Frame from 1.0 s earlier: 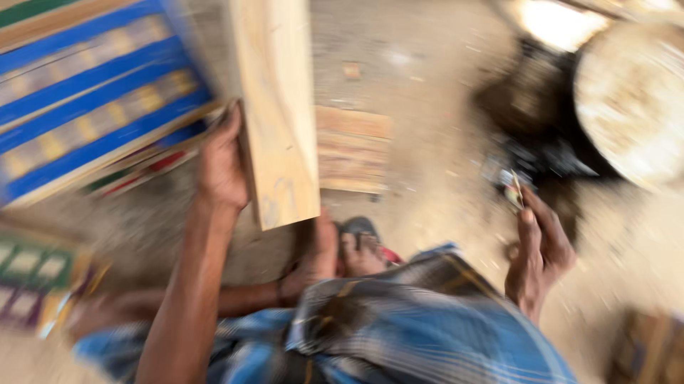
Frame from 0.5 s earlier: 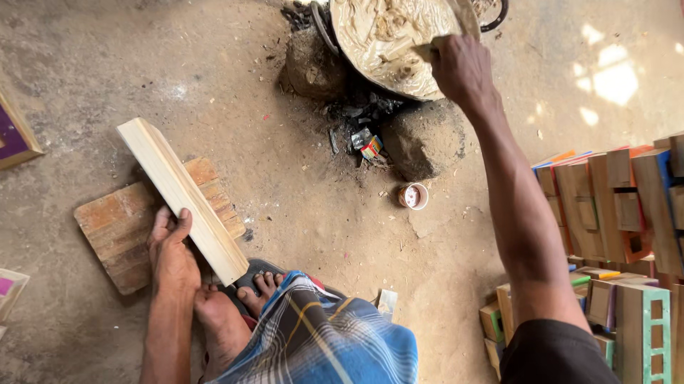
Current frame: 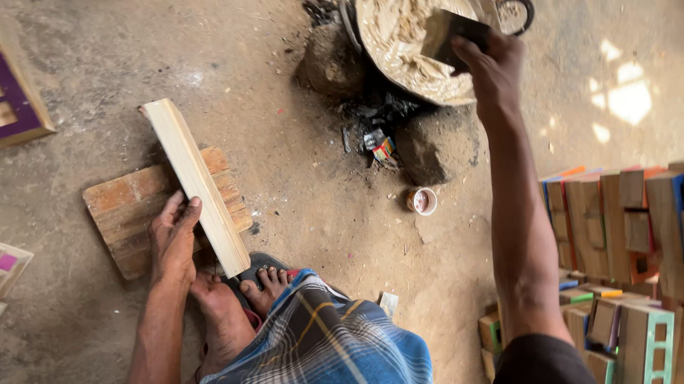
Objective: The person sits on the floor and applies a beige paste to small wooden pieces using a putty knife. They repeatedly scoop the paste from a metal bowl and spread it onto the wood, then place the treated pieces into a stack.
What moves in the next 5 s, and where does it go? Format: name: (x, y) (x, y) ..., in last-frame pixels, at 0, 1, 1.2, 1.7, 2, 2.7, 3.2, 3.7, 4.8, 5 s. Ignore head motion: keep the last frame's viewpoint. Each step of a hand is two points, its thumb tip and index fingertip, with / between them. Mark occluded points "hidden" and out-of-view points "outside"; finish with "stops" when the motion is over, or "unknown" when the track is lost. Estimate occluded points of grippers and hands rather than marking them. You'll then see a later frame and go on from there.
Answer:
long wooden box: (197, 187) (200, 193) (198, 191) (202, 189) (197, 180) (209, 190) (189, 199) (210, 186) stops
flat metal putty knife: (453, 41) (185, 115) (176, 93) (216, 213) (217, 225) (258, 273) (306, 204) (243, 161) (250, 231) (239, 216)
left hand: (199, 203)/(187, 190) (203, 216)/(190, 201) (203, 217)/(189, 200) (205, 216)/(193, 200) (199, 215)/(196, 202) (196, 198)/(194, 188) (176, 203)/(187, 204) (226, 204)/(206, 202) (218, 216)/(212, 207) (216, 214)/(212, 205)
right hand: (455, 41)/(453, 37) (202, 127)/(190, 120) (184, 112)/(179, 102) (224, 231)/(220, 217) (237, 250)/(222, 225) (273, 295)/(254, 284) (314, 231)/(315, 206) (249, 182)/(247, 157) (255, 248)/(242, 233) (261, 248)/(247, 229)

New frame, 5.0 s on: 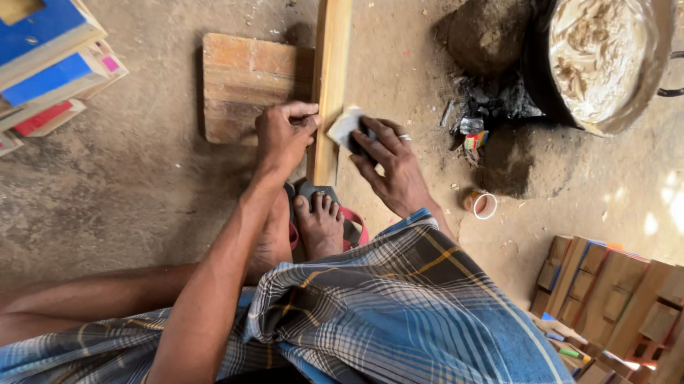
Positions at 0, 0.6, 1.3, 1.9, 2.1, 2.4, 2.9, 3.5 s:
long wooden box: (329, 83) (325, 86) (335, 78) (353, 102) (359, 99) (352, 90) (321, 67) (328, 75)
flat metal putty knife: (351, 129) (341, 163) (440, 155) (420, 111) (442, 43) (401, 54) (460, 104) (440, 24)
left hand: (319, 119)/(317, 108) (313, 116)/(310, 106) (336, 134)/(352, 135) (340, 93)/(376, 60) (341, 88)/(379, 56) (330, 74)/(378, 40) (308, 101)/(298, 37) (334, 131)/(309, 92)
right hand: (352, 170)/(351, 146) (342, 193)/(332, 173) (450, 179)/(446, 158) (425, 172)/(426, 137) (428, 106)/(423, 73) (413, 137)/(407, 90) (458, 154)/(464, 114) (422, 92)/(417, 56)

